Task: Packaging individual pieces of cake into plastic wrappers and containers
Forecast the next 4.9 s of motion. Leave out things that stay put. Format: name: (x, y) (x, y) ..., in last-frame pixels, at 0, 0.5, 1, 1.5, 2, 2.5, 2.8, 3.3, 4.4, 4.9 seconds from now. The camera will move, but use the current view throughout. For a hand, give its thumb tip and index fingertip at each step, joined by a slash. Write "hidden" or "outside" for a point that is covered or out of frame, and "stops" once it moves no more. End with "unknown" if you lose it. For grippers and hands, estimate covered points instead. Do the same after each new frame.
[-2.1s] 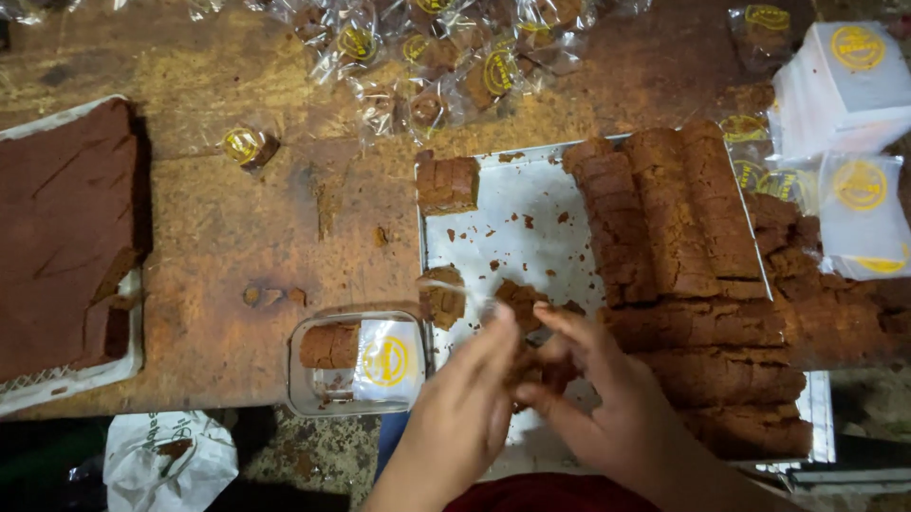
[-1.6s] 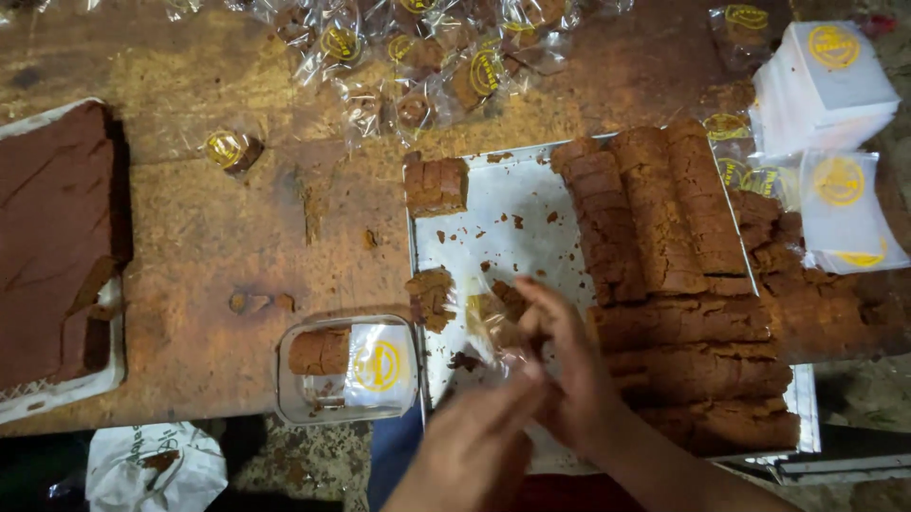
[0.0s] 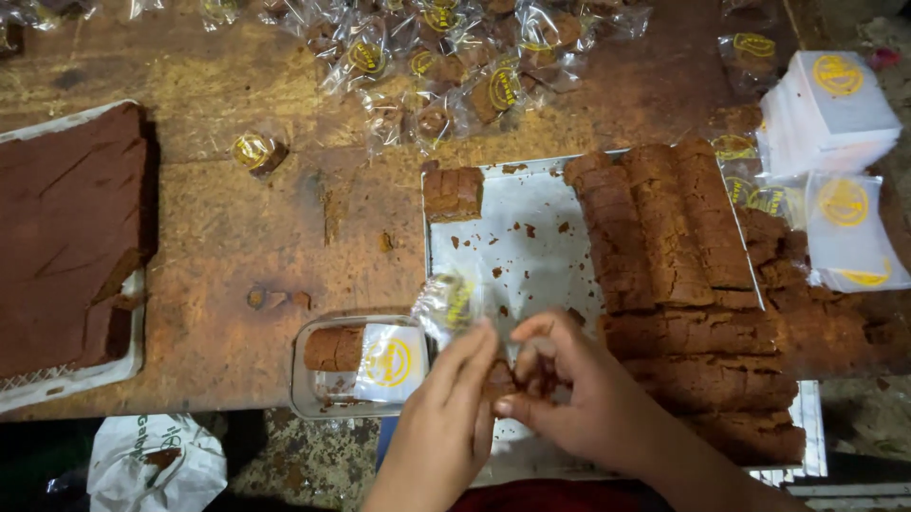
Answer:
brown cake slice: (498, 381) (478, 322) (491, 422) (551, 439) (555, 342) hidden hidden hidden hidden hidden
clear wrapper with yellow logo: (448, 304) (455, 315) (486, 412) (555, 442) (547, 339) hidden hidden hidden hidden hidden
brown cake slice: (444, 295) (444, 295) (444, 295) (444, 295) (444, 295) (449, 309) (496, 250) (546, 301) (486, 311) hidden
clear wrapper with yellow logo: (390, 361) (390, 361) (390, 361) (390, 361) (390, 361) (373, 351) (355, 340) (423, 311) (493, 284) hidden
left hand: (479, 394)/(492, 332) (507, 385)/(533, 345) (470, 377)/(470, 329) (496, 388)/(502, 362) (440, 354)/(437, 348) (413, 381)/(418, 384) (398, 371)/(408, 369) (455, 382)/(472, 325) (505, 369)/(521, 343) (410, 387)/(410, 393)
right hand: (502, 410)/(514, 348) (517, 369)/(505, 311) (536, 399)/(530, 379) (545, 403)/(526, 387) (573, 325)/(571, 356) (459, 335)/(428, 291) (523, 276)/(496, 223) (560, 292)/(539, 263) (510, 347)/(520, 284) (449, 208)/(441, 149)

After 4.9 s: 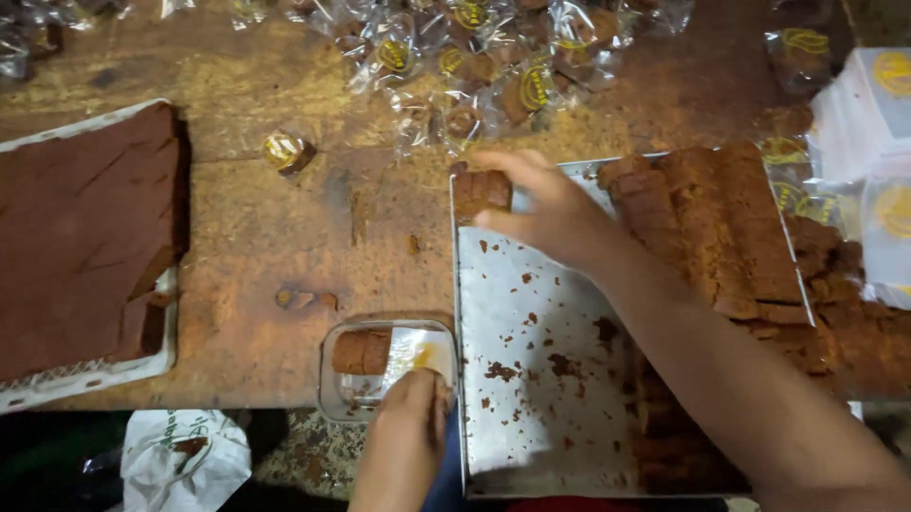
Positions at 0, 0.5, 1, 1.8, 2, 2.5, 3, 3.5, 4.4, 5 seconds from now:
brown cake slice: (464, 198) (464, 300) (506, 253) stops
brown cake slice: (483, 195) (491, 296) (559, 381) (526, 377) (535, 388) (531, 379) hidden hidden hidden hidden
brown cake slice: (501, 193) (513, 296) (568, 410) (582, 456) (582, 456) (582, 456) (582, 456) (548, 455) (524, 395) (555, 375)
clear wrapper with yellow logo: (421, 356) (416, 361) (435, 361) (494, 340) (499, 335) (536, 357) (586, 217) hidden hidden hidden
clear wrapper with yellow logo: hidden hidden hidden (433, 373) (433, 373) (433, 373) (433, 373) (425, 357) (537, 348) (559, 374)
left hand: (436, 397)/(435, 402) (406, 393)/(407, 397) (440, 401)/(466, 381) (520, 398)/(522, 341) (523, 398)/(521, 347) (520, 396)/(535, 335) (468, 370)/(460, 348) (429, 399)/(437, 394) (506, 398)/(506, 348) (548, 460)/(595, 421)
right hand: (481, 219)/(473, 156) (497, 303)/(491, 293) (553, 424)/(550, 356) (547, 427)/(532, 407) (538, 413)/(522, 387) (576, 387)/(553, 368) (614, 295)/(585, 246) (562, 483)/(541, 440) (532, 418)/(514, 393) (540, 377)/(529, 358)

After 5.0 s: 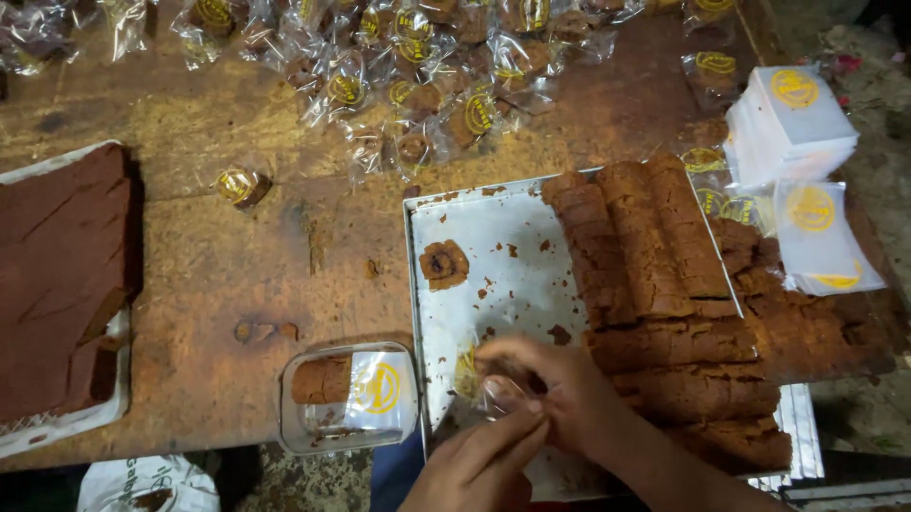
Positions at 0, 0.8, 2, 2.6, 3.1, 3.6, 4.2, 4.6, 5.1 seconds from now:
metal baking tray: (584, 324) (584, 324) (584, 324) (584, 324) (584, 324) (585, 323) (572, 286) stops
brown cake slice: (444, 265) (439, 267) (447, 377) (499, 366) hidden hidden hidden hidden hidden
clear wrapper with yellow logo: (379, 390) (381, 386) (446, 316) (488, 365) hidden hidden hidden hidden hidden
long sliced brown cake roll: (712, 448) (712, 448) (712, 448) (712, 448) (712, 448) (712, 448) (712, 448) (712, 448) (673, 393)
left hand: (505, 469)/(543, 426) (389, 427)/(397, 423) (449, 396)/(435, 341) (471, 438)/(503, 380) unknown
right hand: (488, 388)/(479, 371) (444, 310)/(438, 274) (473, 434)/(449, 394) (494, 383)/(482, 350) (807, 322)/(790, 336) (828, 409)/(830, 383) (692, 410)/(756, 360) (767, 386)/(768, 356) (758, 412)/(751, 358)

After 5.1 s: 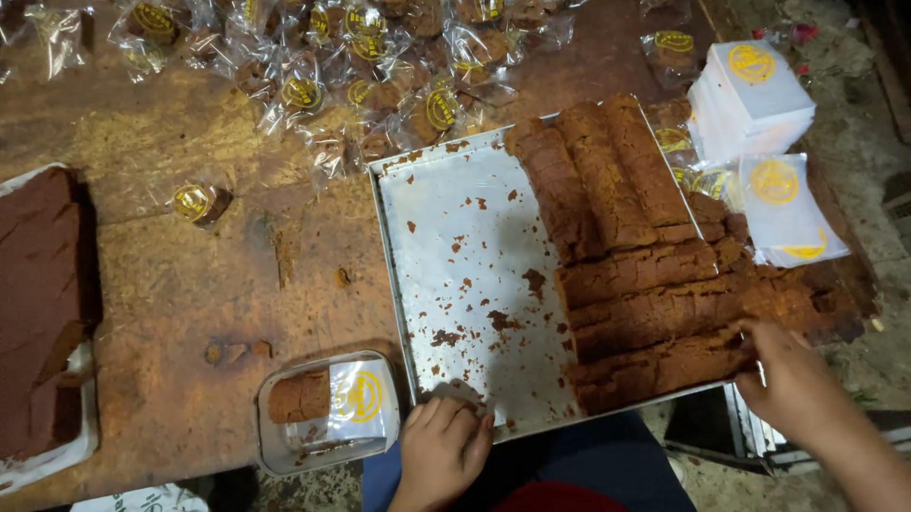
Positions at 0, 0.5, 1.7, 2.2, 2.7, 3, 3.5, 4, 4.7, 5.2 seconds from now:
clear plastic container with cake and wrappers: (329, 412) (329, 412) (329, 412) (314, 430) (340, 394) stops
long sliced brown cake roll: (662, 370) (660, 372) (511, 405) (511, 405) (511, 405) (511, 405) (511, 405) (511, 405) (511, 405) hidden
brown cake slice: hidden hidden (621, 324) (595, 312) (553, 326) (516, 343) (433, 382) (492, 359) hidden hidden
clear wrapper with yellow logo: (360, 398) (360, 398) (360, 398) (360, 398) (365, 371) (361, 374) (361, 394) (464, 364) hidden hidden
brown cake slice: hidden hidden hidden hidden hidden hidden hidden hidden (449, 362) (469, 372)
clear wrapper with yellow logo: hidden hidden hidden hidden hidden hidden hidden (373, 385) (379, 374) (455, 366)
right hand: (744, 380)/(733, 327) (744, 375)/(725, 330) (620, 357)/(626, 304) (591, 343)/(601, 288) (558, 365)/(559, 305) (520, 374)/(513, 315) (457, 408)/(424, 384) (496, 341)/(465, 295) (462, 388)/(459, 334) (467, 380)/(459, 356)

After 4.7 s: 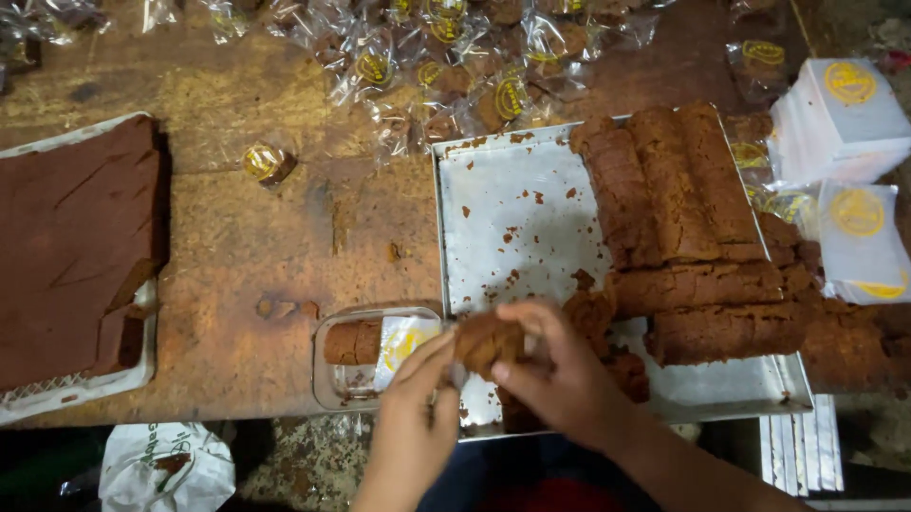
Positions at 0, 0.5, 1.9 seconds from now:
brown cake slice: (488, 344) (505, 358) hidden
clear wrapper with yellow logo: (421, 344) (495, 349) hidden
clear wrapper with yellow logo: hidden (411, 352) (505, 344)
left hand: (444, 386)/(463, 335) (499, 407)/(523, 370) (504, 407)/(527, 360)
right hand: (497, 371)/(502, 319) (502, 364)/(497, 341) (519, 356)/(502, 331)

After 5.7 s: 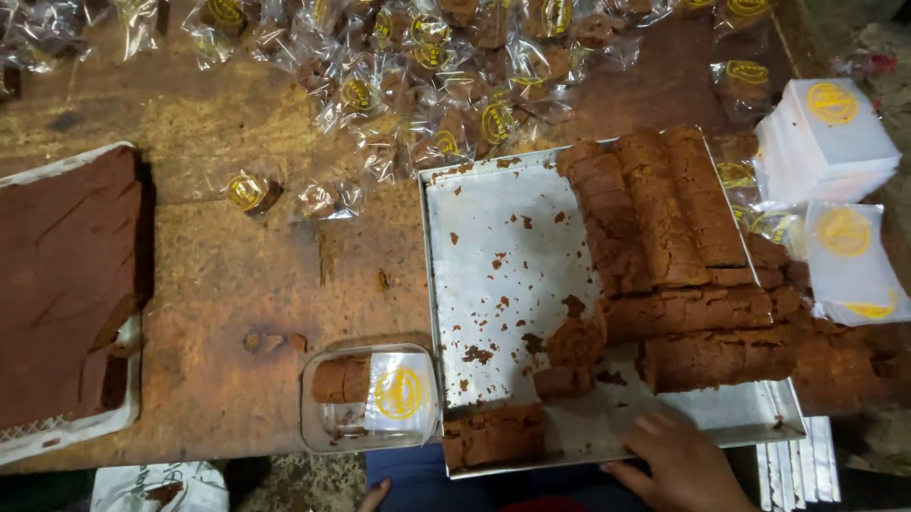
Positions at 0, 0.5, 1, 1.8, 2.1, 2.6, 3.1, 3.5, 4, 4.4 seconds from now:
brown cake slice: (562, 381) (562, 381) (558, 383) (528, 385) hidden hidden hidden hidden hidden hidden
clear wrapper with yellow logo: (400, 391) (401, 390) (400, 385) (513, 376) hidden hidden hidden hidden hidden hidden
brown cake slice: hidden hidden hidden hidden (539, 452) (534, 394) (542, 380) hidden hidden hidden
clear wrapper with yellow logo: hidden hidden hidden (399, 385) (406, 383) (451, 359) (525, 374) hidden hidden hidden
brown cake slice: hidden hidden hidden hidden hidden (523, 454) (523, 449) (523, 447) (511, 402) (528, 382)
clear wrapper with yellow logo: hidden hidden hidden hidden hidden hidden (401, 386) (404, 378) (453, 365) (510, 377)
right hand: (605, 469)/(627, 457) (586, 481)/(588, 456) (568, 412)/(573, 367) (529, 397)/(511, 360) (551, 402)/(537, 357) (550, 422)/(554, 381) (550, 407)/(524, 363) (523, 472)/(520, 401) (527, 431)/(541, 416) (537, 397)/(514, 371)

